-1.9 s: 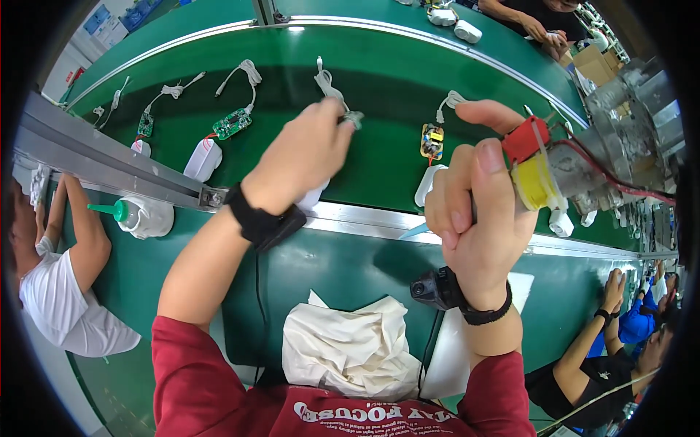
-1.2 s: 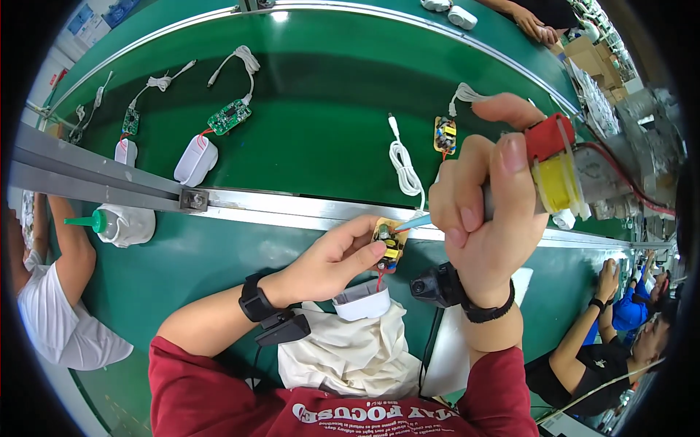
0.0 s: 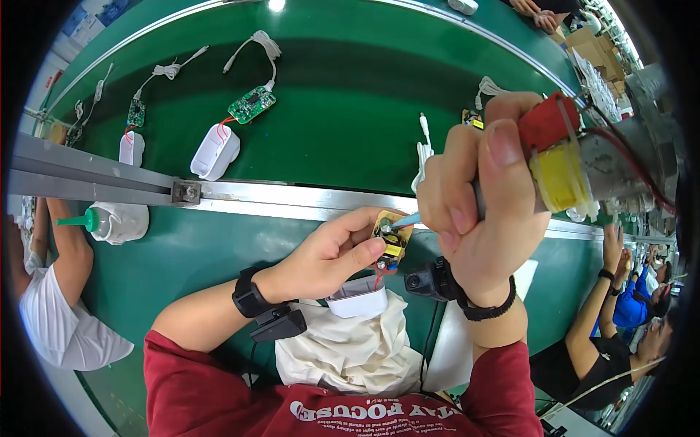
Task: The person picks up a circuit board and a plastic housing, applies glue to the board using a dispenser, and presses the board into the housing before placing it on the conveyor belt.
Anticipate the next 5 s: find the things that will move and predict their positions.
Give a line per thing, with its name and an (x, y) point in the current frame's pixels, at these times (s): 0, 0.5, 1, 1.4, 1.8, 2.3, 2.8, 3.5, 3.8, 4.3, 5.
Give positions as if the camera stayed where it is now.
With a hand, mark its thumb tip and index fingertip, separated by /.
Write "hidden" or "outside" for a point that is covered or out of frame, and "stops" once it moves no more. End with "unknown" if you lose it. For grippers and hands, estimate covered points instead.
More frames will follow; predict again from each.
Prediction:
glue dispenser with blue nozzle and red switch: (558, 177) (585, 170) (641, 202) (676, 265) (669, 263) (665, 223) (622, 197) (581, 213) (583, 208) (604, 201) (661, 266)
circuit board with white housing and cable: (390, 240) (401, 249) (411, 258) (472, 105) stops
circuit board with white housing and cable: (252, 104) (252, 104) (252, 104) (252, 104) (305, 99) (399, 262) (382, 255) (381, 260) (384, 258) (384, 257) (368, 268)
right hand: (498, 122)/(485, 122) (529, 106)/(509, 101) (620, 139)/(569, 64) unknown

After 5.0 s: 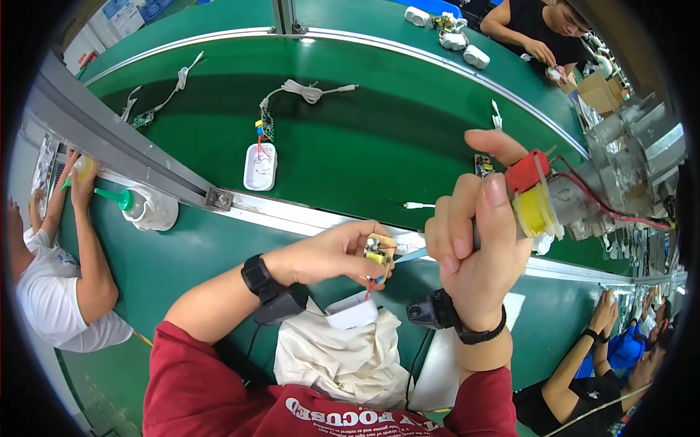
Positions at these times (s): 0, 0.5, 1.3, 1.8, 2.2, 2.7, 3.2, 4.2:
glue dispenser with blue nozzle and red switch: (535, 210) (557, 229) (565, 236) (562, 232) (562, 217) (542, 202) (523, 195) (506, 190)
circuit board with white housing and cable: (378, 257) (412, 123) (436, 154) stops
circuit board with white housing and cable: (265, 127) (265, 127) (335, 164) (377, 176) (346, 185) (346, 234) (347, 240) (361, 228)
left hand: (383, 269)/(394, 252) (436, 140)/(424, 112) (335, 151)/(336, 148) (371, 186)/(358, 163) (337, 200)/(334, 176) (359, 243)/(349, 218) (360, 257)/(358, 230) (363, 240)/(373, 215)
right hand: (495, 171)/(470, 133) (517, 188)/(483, 148) (526, 191)/(493, 151) (522, 189)/(493, 149) (526, 177)/(498, 143) (501, 160)/(475, 131) (483, 155)/(458, 132) (447, 158)/(445, 128)

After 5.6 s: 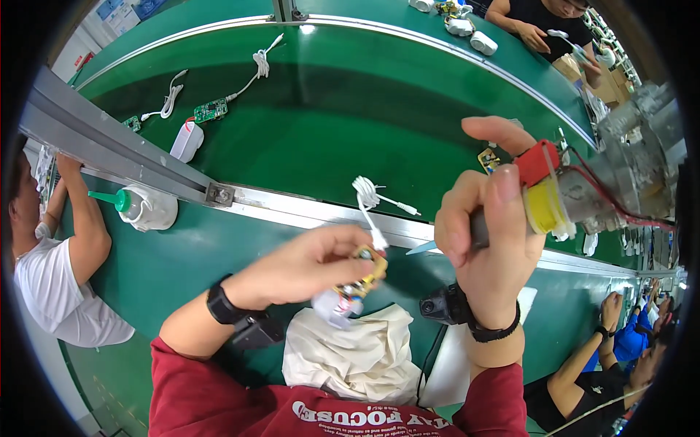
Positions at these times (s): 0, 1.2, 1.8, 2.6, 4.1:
glue dispenser with blue nozzle and red switch: (544, 206) (558, 233) (522, 238) (517, 238) (563, 227)
circuit board with white housing and cable: (363, 272) (388, 284) (386, 277) (372, 278) (404, 278)
left hand: (371, 264)/(383, 255) (389, 300)/(396, 266) (390, 296)/(397, 261) (382, 296)/(389, 263) (404, 300)/(409, 267)
right hand: (504, 158)/(470, 121) (533, 182)/(488, 149) (499, 217)/(466, 202) (505, 198)/(469, 208) (552, 198)/(498, 148)

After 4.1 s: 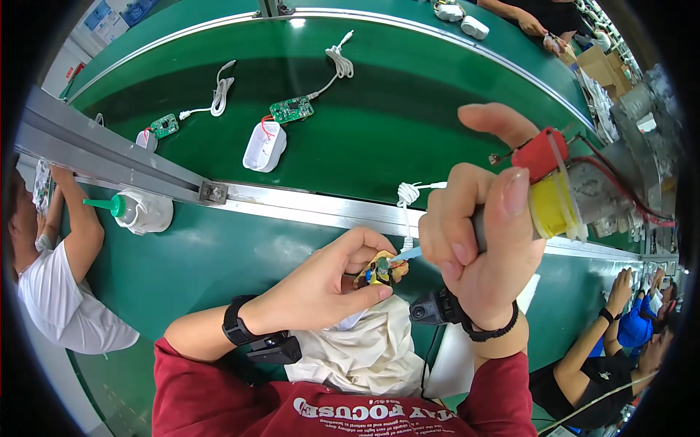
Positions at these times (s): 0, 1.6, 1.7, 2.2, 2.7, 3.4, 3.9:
glue dispenser with blue nozzle and red switch: (552, 205) (592, 196) (567, 180) (490, 165) (506, 168) (529, 171) (564, 177)
circuit board with white housing and cable: (381, 270) (438, 125) stops
circuit board with white housing and cable: (291, 109) (370, 247) (377, 256) (371, 243) (374, 249) (379, 256) (378, 261)
left hand: (387, 293)/(392, 258) (369, 237)/(382, 220) (384, 267)/(395, 239) (372, 261)/(386, 227) (370, 266)/(386, 232) (375, 276)/(392, 240) (378, 277)/(393, 240)
right hand: (532, 168)/(469, 119) (554, 128)/(493, 98) (530, 122)/(477, 107) (448, 117)/(433, 137) unknown

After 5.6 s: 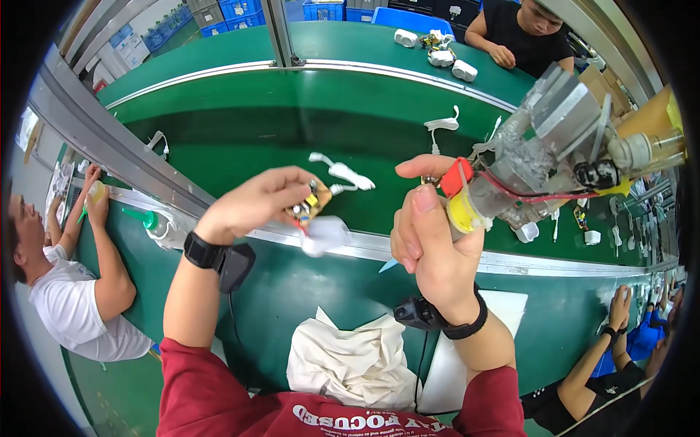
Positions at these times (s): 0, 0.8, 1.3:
glue dispenser with blue nozzle and red switch: hidden (408, 188) (392, 192)
circuit board with white housing and cable: (310, 202) (334, 238) (322, 235)
left hand: (312, 188)/(319, 188) (354, 267)/(365, 244) (348, 267)/(360, 243)

